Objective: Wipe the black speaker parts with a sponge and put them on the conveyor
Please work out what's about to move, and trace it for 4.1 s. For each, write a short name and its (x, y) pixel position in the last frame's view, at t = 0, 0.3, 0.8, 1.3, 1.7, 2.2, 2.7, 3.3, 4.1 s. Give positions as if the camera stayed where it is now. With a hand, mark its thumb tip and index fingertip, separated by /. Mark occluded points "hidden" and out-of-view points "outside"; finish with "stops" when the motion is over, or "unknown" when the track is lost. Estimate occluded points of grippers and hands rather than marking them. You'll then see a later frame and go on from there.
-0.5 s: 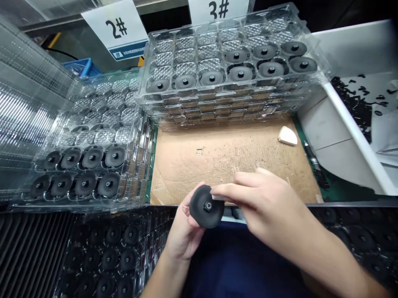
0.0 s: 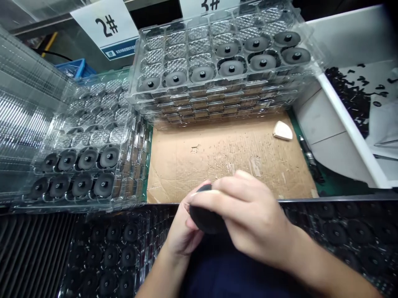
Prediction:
black round speaker part: (208, 212) (229, 214) (223, 200) (219, 188) (209, 190) (218, 195) (238, 211) (248, 203) (226, 233)
white wedge sponge: (244, 176) (273, 196) (238, 194) (244, 183) (245, 190) (231, 185) (217, 189) (249, 172) (241, 181)
left hand: (199, 221)/(208, 185) (216, 229)/(226, 189) unknown
right hand: (219, 207)/(197, 211) (275, 197)/(264, 187) (261, 193)/(232, 191) (245, 180)/(239, 174) (210, 203)/(197, 199) (234, 192)/(220, 185) (243, 187)/(222, 183) (259, 182)/(249, 177) (235, 242)/(230, 232)

